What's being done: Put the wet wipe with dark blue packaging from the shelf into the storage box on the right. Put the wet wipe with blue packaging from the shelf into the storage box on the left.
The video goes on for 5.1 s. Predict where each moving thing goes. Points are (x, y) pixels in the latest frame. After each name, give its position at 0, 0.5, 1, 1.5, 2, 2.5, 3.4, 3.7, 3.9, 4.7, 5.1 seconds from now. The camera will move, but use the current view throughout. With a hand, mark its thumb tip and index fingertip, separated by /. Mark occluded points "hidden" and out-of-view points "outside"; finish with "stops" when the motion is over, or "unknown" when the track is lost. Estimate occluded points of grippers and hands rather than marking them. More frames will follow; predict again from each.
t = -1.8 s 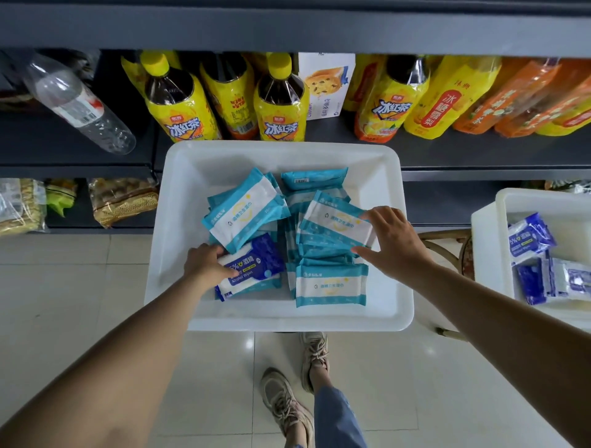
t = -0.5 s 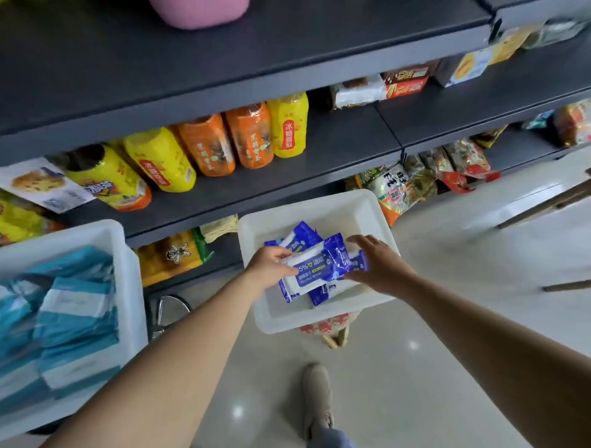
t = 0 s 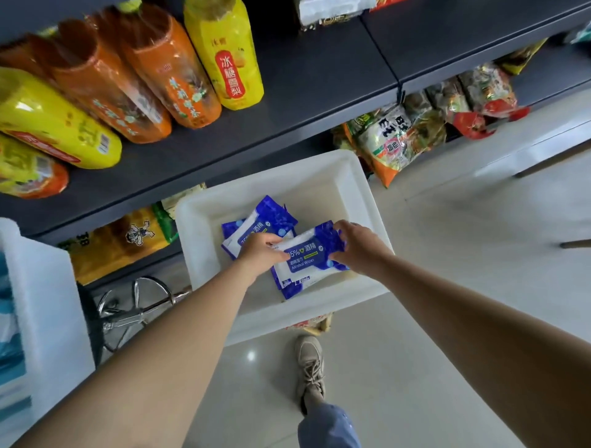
left hand: (288, 256)/(280, 239) (187, 239)/(175, 207) unknown
right hand: (332, 252)/(334, 225) (265, 220)/(260, 160) unknown

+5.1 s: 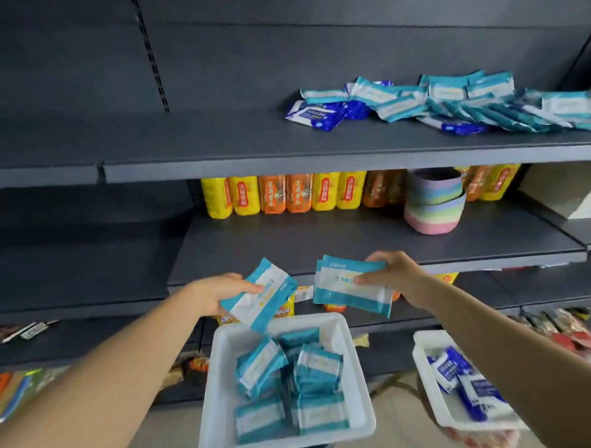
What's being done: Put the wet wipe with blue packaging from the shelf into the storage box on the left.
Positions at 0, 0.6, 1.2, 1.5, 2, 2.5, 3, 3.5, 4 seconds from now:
light blue wet wipe packs: (260, 295) (261, 411) (262, 415) (264, 412) (260, 415) stops
light blue wet wipe packs: (354, 285) (323, 401) stops
light blue wet wipe packs: (400, 107) (400, 107) (400, 107) (400, 107) (400, 107) (400, 107) (400, 107) (400, 107) (388, 102)
left hand: (263, 295)/(261, 295) (264, 406)/(259, 407) (263, 408)/(253, 409) (264, 408)/(249, 405) (251, 374)/(239, 355) (295, 215)/(280, 190) (337, 122)/(329, 101) (318, 114)/(303, 98) (319, 110)/(286, 104)
right hand: (353, 285)/(361, 272) (327, 400)/(331, 390) (324, 393)/(332, 383) (326, 392)/(339, 378) (330, 365)/(339, 333) (384, 215)/(403, 166) (430, 117)/(445, 79) (399, 113)/(397, 85) (384, 104)/(384, 74)

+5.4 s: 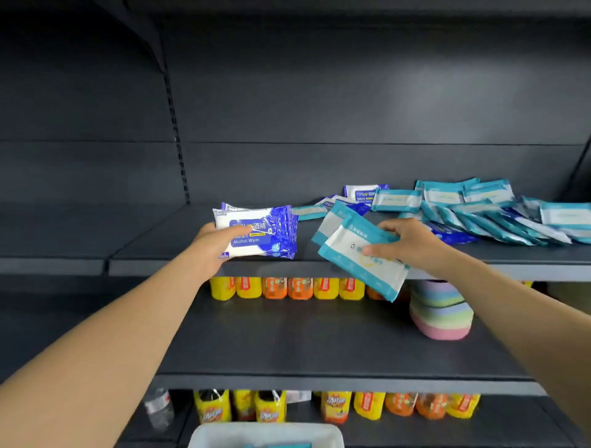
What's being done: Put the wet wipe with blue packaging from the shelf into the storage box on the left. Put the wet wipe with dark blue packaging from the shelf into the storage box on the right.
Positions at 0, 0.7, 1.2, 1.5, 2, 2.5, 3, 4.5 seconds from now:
dark blue wet wipe packs: (256, 232) outside outside outside outside outside outside hidden
light blue wet wipe packs: (362, 252) outside outside stops
left hand: (253, 230)/(246, 225) outside outside outside outside outside outside (366, 292)/(340, 258)
right hand: (360, 252)/(367, 246) outside outside outside outside outside outside (475, 295)/(476, 237)

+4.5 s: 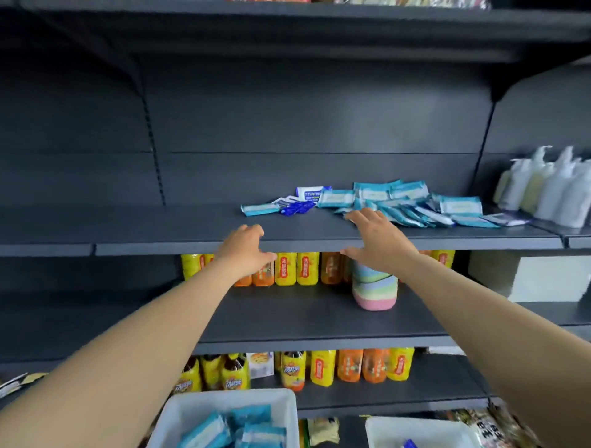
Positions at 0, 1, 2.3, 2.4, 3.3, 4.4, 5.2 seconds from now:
light blue wet wipe pack: (260, 209) (262, 206) (186, 282) (186, 312) outside outside hidden
light blue wet wipe pack: (336, 198) (333, 199) (260, 290) (257, 317) outside stops
left hand: (277, 251)/(263, 231) (265, 207)/(257, 205) (194, 287)/(192, 280) (192, 316)/(185, 313) outside (204, 375)/(197, 361) (275, 217)/(270, 204)
right hand: (340, 247)/(345, 212) (331, 200)/(336, 189) (264, 286)/(264, 279) (262, 313)/(263, 306) outside/(270, 441) (253, 368)/(258, 335) (323, 216)/(327, 194)

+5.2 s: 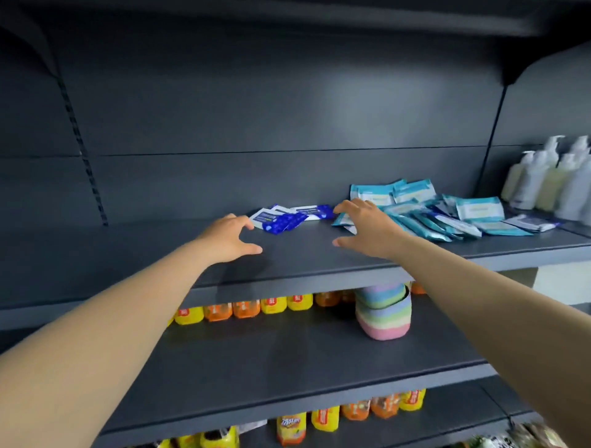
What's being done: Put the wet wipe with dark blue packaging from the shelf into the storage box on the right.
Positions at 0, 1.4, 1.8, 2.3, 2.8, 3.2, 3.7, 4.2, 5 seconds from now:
dark blue wet wipe packs: (278, 220) (253, 231) (249, 239) (272, 255) (382, 358) outside outside outside outside
dark blue wet wipe pack: (314, 212) (307, 219) (311, 221) (354, 239) (497, 368) outside outside outside outside
left hand: (262, 247)/(254, 227) (268, 228)/(254, 219) (262, 234)/(250, 231) (281, 260)/(266, 251) (396, 361)/(380, 341) outside/(448, 437) outside outside outside
right hand: (333, 242)/(334, 210) (308, 220)/(313, 216) (313, 224)/(314, 220) (351, 238)/(352, 232) (494, 359)/(483, 342) outside/(547, 434) outside outside outside

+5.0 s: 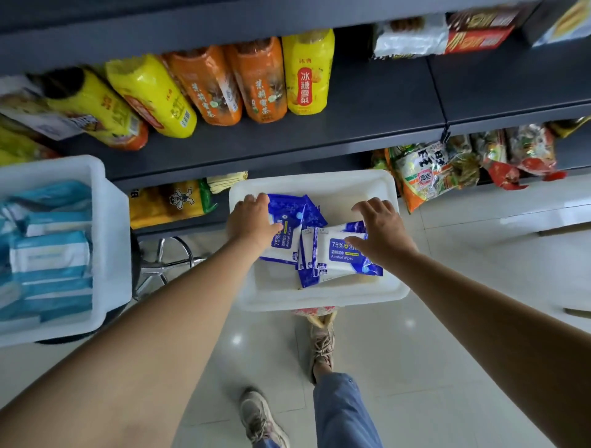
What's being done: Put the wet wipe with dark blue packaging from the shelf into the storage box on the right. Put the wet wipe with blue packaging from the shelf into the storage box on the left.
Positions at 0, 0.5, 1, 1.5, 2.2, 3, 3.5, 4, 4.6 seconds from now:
left hand: (281, 220)/(264, 201) outside unknown
right hand: (344, 235)/(352, 207) (246, 246)/(296, 22) unknown

